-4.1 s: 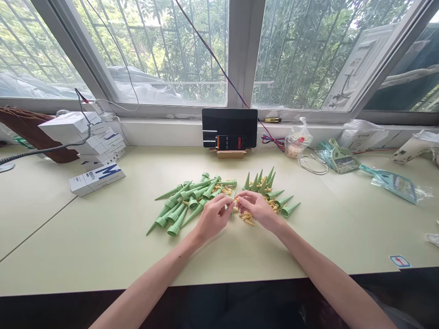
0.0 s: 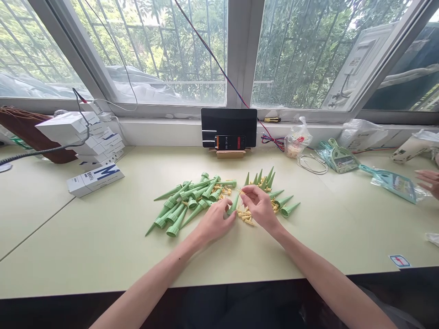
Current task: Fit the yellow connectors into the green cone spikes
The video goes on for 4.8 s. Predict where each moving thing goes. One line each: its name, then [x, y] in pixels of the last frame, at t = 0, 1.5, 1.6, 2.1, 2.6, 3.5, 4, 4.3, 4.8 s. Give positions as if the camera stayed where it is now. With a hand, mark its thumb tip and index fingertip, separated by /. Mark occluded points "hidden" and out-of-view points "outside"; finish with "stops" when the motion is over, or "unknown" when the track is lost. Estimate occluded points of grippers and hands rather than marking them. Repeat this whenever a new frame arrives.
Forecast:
green cone spike: [233, 206] [229, 190] stops
left hand: [235, 211]/[233, 209] [232, 197]/[232, 197] [232, 197]/[232, 197] [235, 199]/[236, 198] [235, 201]/[233, 197] stops
right hand: [242, 195]/[243, 193] [244, 192]/[242, 195] [244, 192]/[241, 195] [241, 195]/[238, 197] [237, 199]/[237, 197] [237, 200]/[237, 198] [237, 199]/[237, 199] [237, 199]/[237, 202] [239, 197]/[241, 208]

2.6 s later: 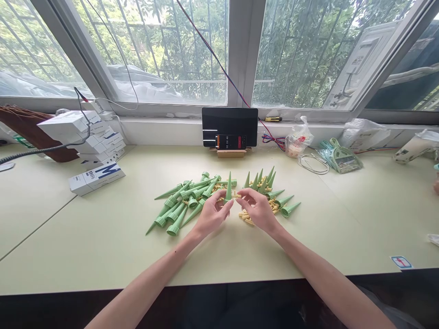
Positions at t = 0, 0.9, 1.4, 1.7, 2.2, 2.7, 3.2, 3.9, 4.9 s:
right hand: [237, 199]/[237, 197] [237, 199]/[237, 197] [238, 198]/[237, 198] [238, 198]/[237, 202] [239, 196]/[242, 208] [240, 195]/[243, 211] [237, 200]/[236, 199] [238, 197]/[240, 209] [237, 200]/[237, 201]

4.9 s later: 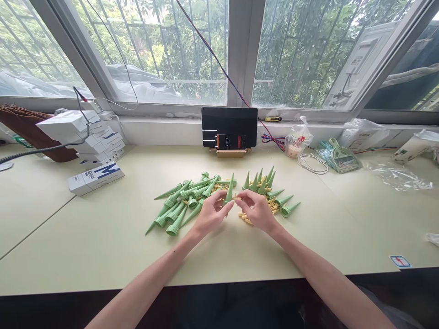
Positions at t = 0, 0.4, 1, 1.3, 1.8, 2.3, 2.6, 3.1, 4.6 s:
right hand: [237, 200]/[237, 201] [237, 198]/[238, 205] [239, 196]/[242, 211] [240, 195]/[243, 211] [236, 200]/[238, 201] [235, 202]/[236, 203] [235, 202]/[236, 204] [233, 203]/[235, 208] [234, 205]/[235, 208]

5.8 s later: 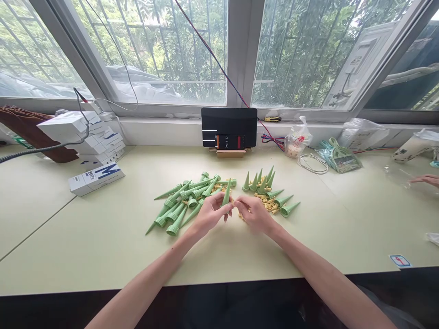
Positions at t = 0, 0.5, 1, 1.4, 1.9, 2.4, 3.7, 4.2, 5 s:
left hand: [237, 205]/[234, 203] [236, 204]/[234, 202] [236, 205]/[233, 203] [237, 205]/[233, 204] [237, 207]/[234, 206] [237, 206]/[235, 206] [234, 204]/[236, 202] [235, 206]/[241, 198] [237, 206]/[243, 202]
right hand: [236, 202]/[236, 212] [233, 205]/[236, 207] [235, 204]/[236, 210] [236, 204]/[237, 212] [236, 203]/[240, 214] [236, 202]/[243, 215] [233, 206]/[240, 214] [234, 210]/[244, 217] [232, 211]/[242, 215]

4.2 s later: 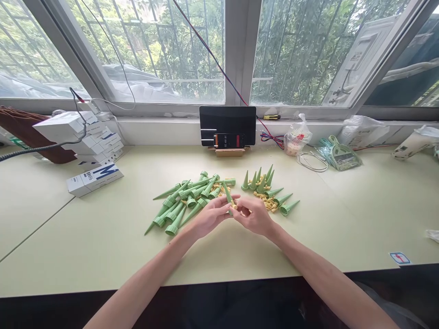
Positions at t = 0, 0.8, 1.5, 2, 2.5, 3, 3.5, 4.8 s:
left hand: [234, 205]/[241, 197] [236, 206]/[242, 201] [236, 205]/[243, 204] [234, 199]/[238, 198] [233, 200]/[234, 198] [235, 203]/[233, 204] stops
right hand: [233, 209]/[243, 216] [231, 210]/[242, 214] [231, 212]/[240, 216] [232, 205]/[234, 210] [233, 204]/[235, 203] [232, 208]/[236, 210] stops

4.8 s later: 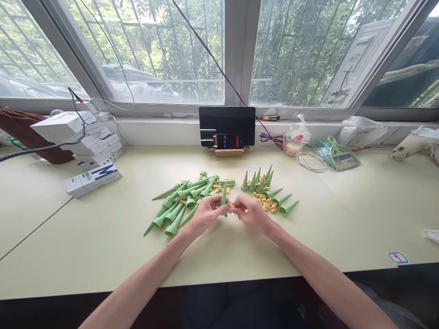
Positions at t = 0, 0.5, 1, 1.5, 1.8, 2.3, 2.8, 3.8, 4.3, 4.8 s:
green cone spike: [224, 199] [224, 199] [224, 197] [227, 208] [228, 206] [228, 204] [248, 194] [248, 190] stops
right hand: [231, 209]/[237, 212] [230, 209]/[236, 213] [232, 204]/[233, 206] [234, 200]/[233, 203] [235, 199]/[235, 202] [236, 199]/[236, 203] [252, 187]/[253, 192] [250, 182]/[249, 184] [262, 183]/[260, 184] [284, 192]/[281, 195]

